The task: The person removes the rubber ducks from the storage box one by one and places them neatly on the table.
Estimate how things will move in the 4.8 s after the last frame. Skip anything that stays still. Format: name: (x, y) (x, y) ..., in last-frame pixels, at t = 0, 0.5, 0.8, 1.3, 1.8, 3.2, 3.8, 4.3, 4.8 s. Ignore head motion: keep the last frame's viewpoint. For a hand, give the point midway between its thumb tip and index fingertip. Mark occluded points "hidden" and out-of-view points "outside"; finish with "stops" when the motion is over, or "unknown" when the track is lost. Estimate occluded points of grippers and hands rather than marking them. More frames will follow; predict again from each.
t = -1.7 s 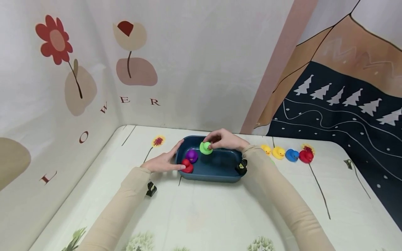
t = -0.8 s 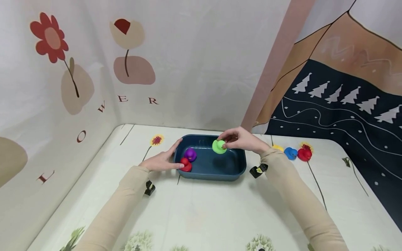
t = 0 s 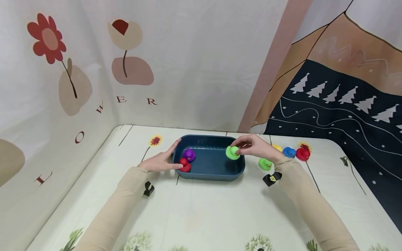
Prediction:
green rubber duck: (232, 152) (241, 155) (246, 155) (256, 155) (266, 155) (281, 163) stops
right hand: (228, 150) (237, 152) (242, 152) (253, 152) (264, 152) (278, 160) stops

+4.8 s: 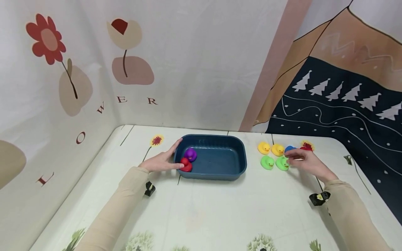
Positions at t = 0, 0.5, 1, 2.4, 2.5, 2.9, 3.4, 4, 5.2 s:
right hand: (280, 158) (276, 150) (264, 149) (228, 141) (224, 141) (215, 140) (206, 137) (197, 136) (185, 155)

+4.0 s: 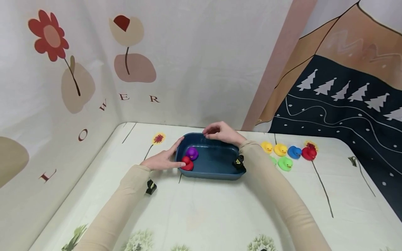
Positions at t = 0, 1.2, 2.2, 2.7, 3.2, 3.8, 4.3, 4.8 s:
purple rubber duck: (192, 153) (191, 154) (193, 156) (194, 150) (197, 145) (205, 142) (223, 143) (244, 152)
right hand: (199, 135) (186, 154) (187, 154) (188, 149) (190, 144) (200, 140) (220, 140) (240, 150)

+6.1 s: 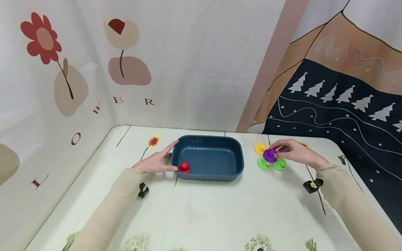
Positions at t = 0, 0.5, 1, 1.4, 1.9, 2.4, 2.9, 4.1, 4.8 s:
purple rubber duck: (270, 155) (281, 157) (289, 157) (293, 159) (294, 163) stops
right hand: (268, 153) (278, 154) (286, 154) (291, 156) (292, 161) (293, 162) (292, 163) (275, 153) (253, 155)

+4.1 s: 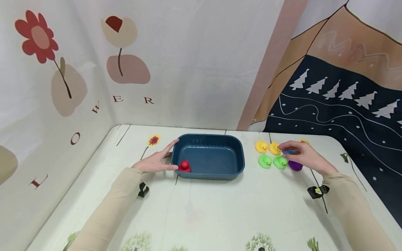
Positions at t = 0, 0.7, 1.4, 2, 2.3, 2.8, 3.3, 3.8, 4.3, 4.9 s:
right hand: (276, 152) (254, 154) (242, 153) (232, 154) (225, 157) (211, 161) (198, 164) (186, 164) (180, 164) (179, 166)

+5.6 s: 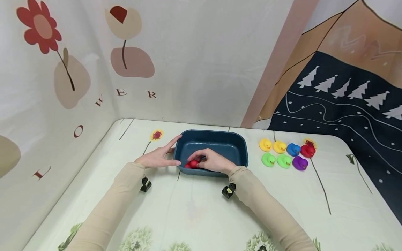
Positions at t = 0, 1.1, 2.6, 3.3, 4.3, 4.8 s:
red rubber duck: (192, 165) (202, 162) (228, 156) (241, 156) (260, 158) (273, 157)
right hand: (187, 164) (197, 161) (224, 154) (237, 154) (258, 154) (271, 154)

